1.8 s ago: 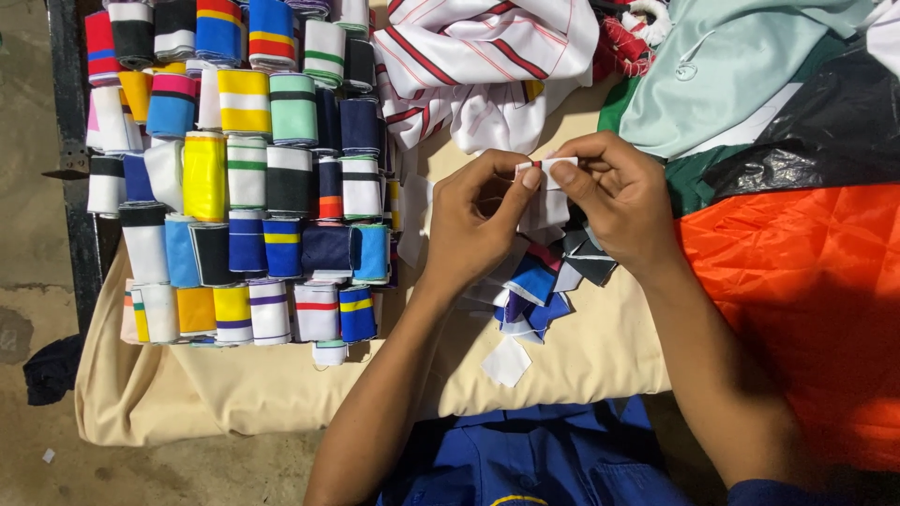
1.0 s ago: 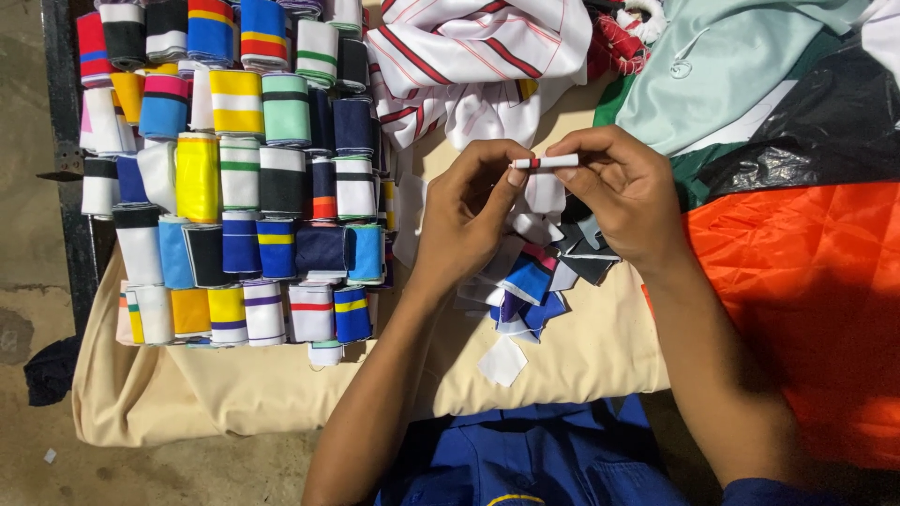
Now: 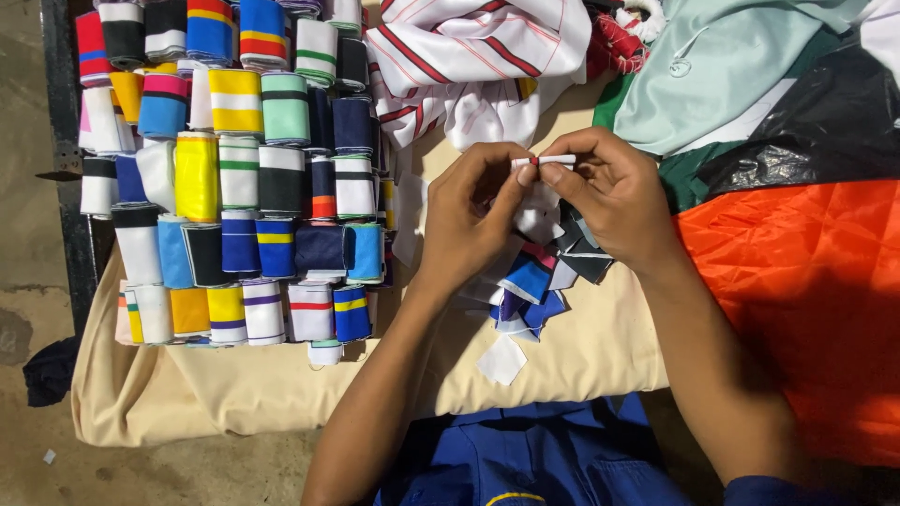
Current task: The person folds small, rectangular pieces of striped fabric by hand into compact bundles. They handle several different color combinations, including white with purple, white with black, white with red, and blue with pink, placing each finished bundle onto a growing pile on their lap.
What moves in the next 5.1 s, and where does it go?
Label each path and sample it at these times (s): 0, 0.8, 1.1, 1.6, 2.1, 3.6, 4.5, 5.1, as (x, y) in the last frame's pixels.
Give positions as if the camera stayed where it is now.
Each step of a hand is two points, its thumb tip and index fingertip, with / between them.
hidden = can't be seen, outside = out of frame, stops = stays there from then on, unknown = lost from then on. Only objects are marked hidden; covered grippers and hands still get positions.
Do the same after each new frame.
left hand: (530, 169)/(529, 154) (526, 160)/(529, 154) (526, 167)/(525, 162) (509, 165)/(530, 155) (524, 169)/(521, 137) (527, 167)/(517, 130) (511, 161)/(528, 152) (529, 170)/(527, 151)

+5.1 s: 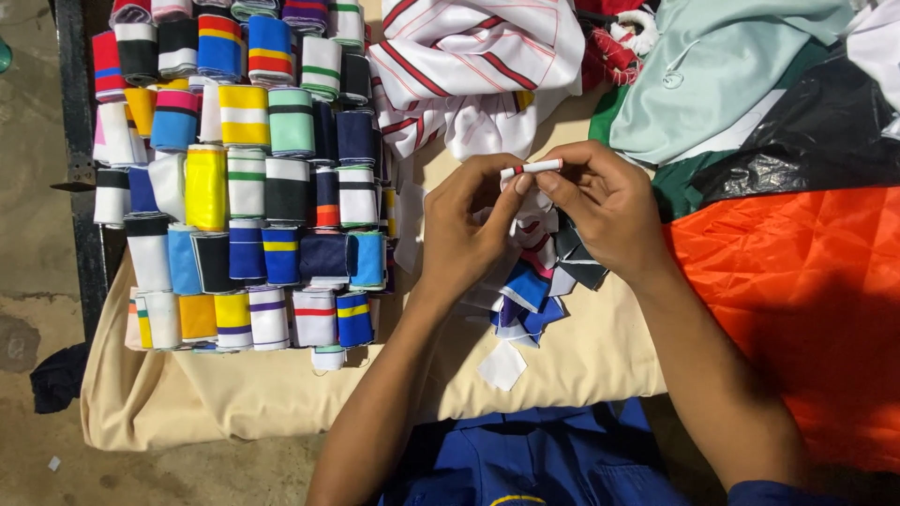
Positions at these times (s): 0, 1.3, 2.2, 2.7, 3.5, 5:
right hand: (542, 177)/(539, 162) (571, 176)/(539, 163) (534, 177)/(533, 160) (535, 176)/(533, 160) (553, 177)/(548, 160) (557, 162)/(532, 139)

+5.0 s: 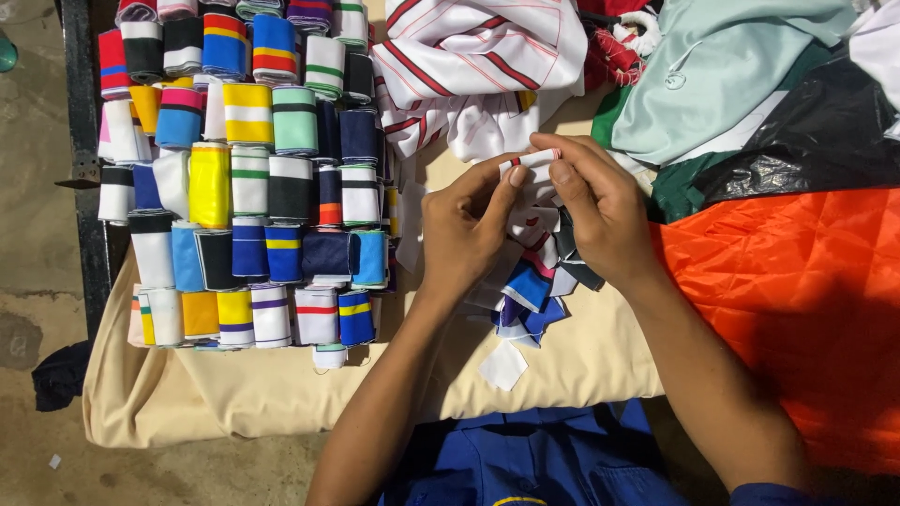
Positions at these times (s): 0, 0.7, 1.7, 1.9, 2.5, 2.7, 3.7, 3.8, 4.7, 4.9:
white fabric strip with red stripes: (530, 166) (539, 166) (540, 168) (539, 169) (541, 167) (539, 173) (538, 170) (537, 171) (542, 168) (542, 180)
left hand: (521, 168)/(527, 149) (520, 176)/(527, 154) (528, 176)/(527, 154) (526, 179)/(525, 159) (528, 184)/(527, 166) (528, 180)/(531, 158) (529, 180)/(526, 162) (528, 178)/(527, 162) (526, 180)/(526, 156) (498, 172)/(525, 158)
right hand: (560, 162)/(535, 139) (552, 170)/(546, 150) (549, 173)/(547, 157) (552, 168)/(546, 154) (553, 173)/(548, 158) (550, 181)/(547, 162) (549, 173)/(544, 156) (547, 173)/(544, 158) (553, 171)/(547, 152) (570, 180)/(554, 161)

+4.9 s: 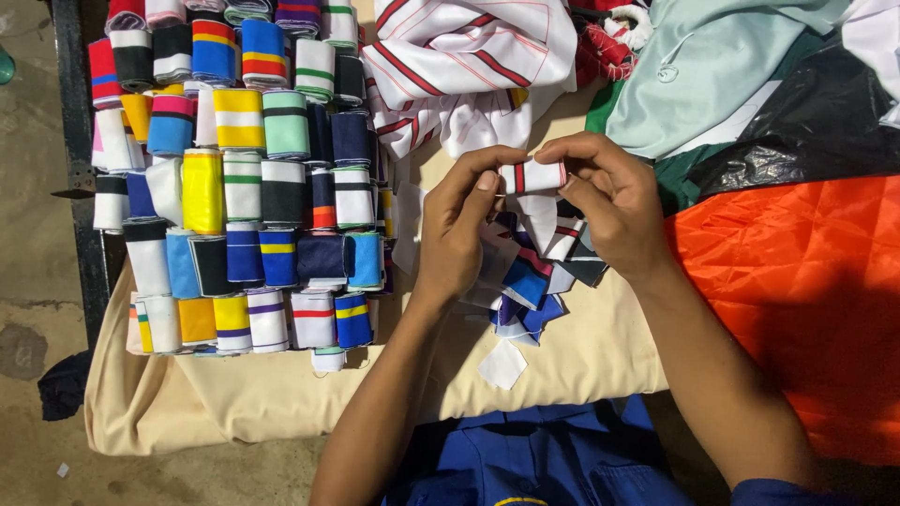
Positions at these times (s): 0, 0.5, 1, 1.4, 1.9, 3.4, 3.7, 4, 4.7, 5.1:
white fabric strip with red stripes: (532, 177) (518, 158) (523, 165) (529, 175) (526, 167) stops
left hand: (486, 171)/(514, 156) (503, 169)/(495, 140) (513, 176)/(508, 147) (521, 184)/(517, 158) (520, 179)/(513, 149) (521, 182)/(513, 160) stops
right hand: (560, 176)/(543, 157) (538, 187)/(536, 118) (545, 173)/(539, 150) (552, 176)/(542, 157) (543, 174)/(534, 151) (539, 170)/(529, 150) (546, 165)/(537, 148) (534, 173)/(531, 150) (542, 170)/(537, 142) (543, 166)/(537, 149)

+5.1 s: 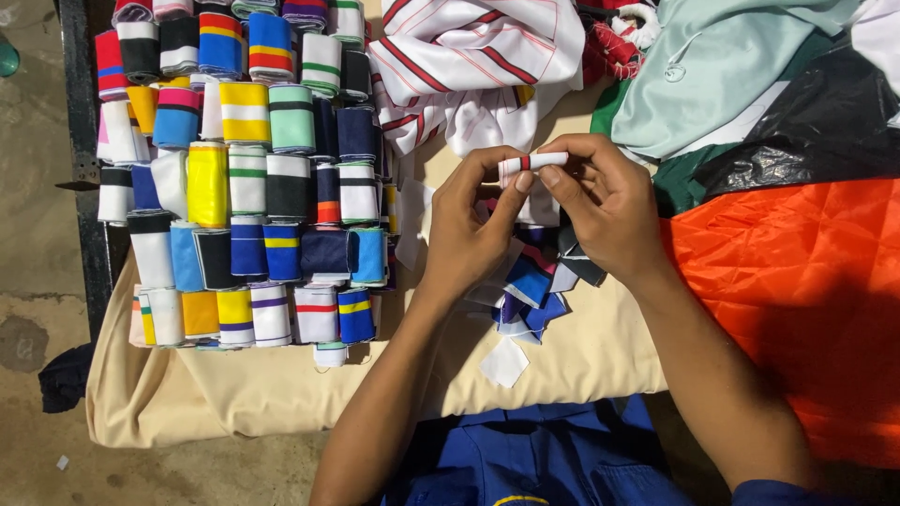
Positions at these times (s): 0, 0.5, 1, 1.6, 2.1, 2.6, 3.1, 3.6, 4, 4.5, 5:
white fabric strip with red stripes: (533, 163) (533, 161) (531, 168) (524, 170) (533, 158) (534, 165) (536, 164) (535, 166) (538, 164) (389, 302) (295, 318)
left hand: (527, 176)/(522, 156) (523, 175)/(522, 151) (525, 176)/(510, 139) (531, 178)/(510, 117) (521, 174)/(517, 150) (526, 175)/(512, 129) (525, 177)/(525, 148) (532, 180)/(519, 143) (531, 185)/(529, 170) (386, 322)/(378, 318) (280, 362)/(257, 360)
right hand: (551, 164)/(545, 147) (551, 165)/(545, 149) (555, 182)/(550, 135) (541, 166)/(522, 148) (553, 166)/(536, 145) (552, 172)/(546, 133) (549, 171)/(542, 148) (557, 166)/(560, 129) (559, 171)/(567, 129) (405, 297)/(406, 282) (301, 304)/(295, 301)

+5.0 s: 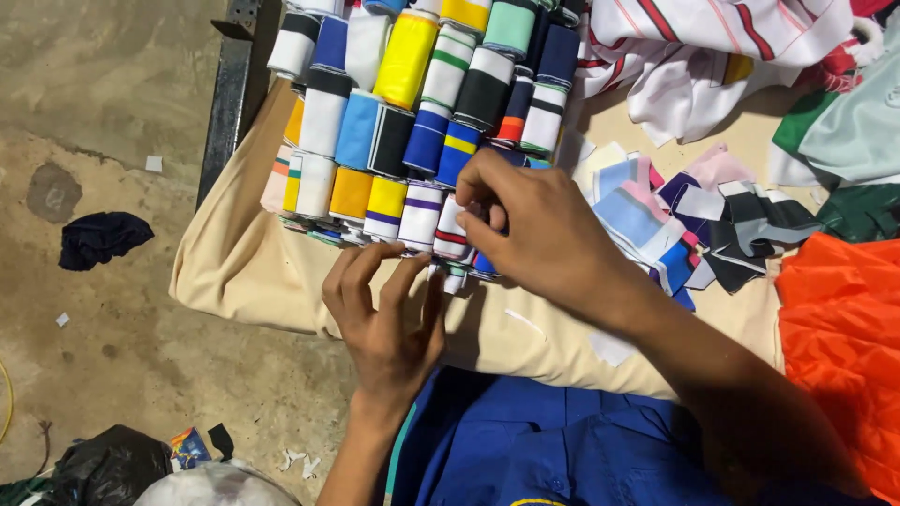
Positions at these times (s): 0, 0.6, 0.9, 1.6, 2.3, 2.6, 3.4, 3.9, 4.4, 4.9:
blue and pink fabric strip: (644, 232) (617, 213) (646, 216) (755, 209) (738, 165) (701, 175) (680, 195) (722, 170) (711, 181) (709, 169)
left hand: (433, 269)/(422, 257) (512, 350)/(510, 271) (650, 266)/(699, 241) (777, 164)/(773, 169) (816, 156)/(840, 136) (736, 174)/(792, 107) (758, 156)/(750, 85) (753, 175)/(755, 100) (750, 161)/(744, 153) (749, 159)/(746, 145)
right hand: (469, 216)/(470, 209) (601, 217)/(612, 199) (697, 231)/(694, 209) (899, 149)/(893, 236) (806, 167)/(825, 132) (719, 213)/(734, 212) (732, 231)/(713, 228) (783, 154)/(777, 135) (814, 197)/(778, 141) (752, 174)/(761, 160)

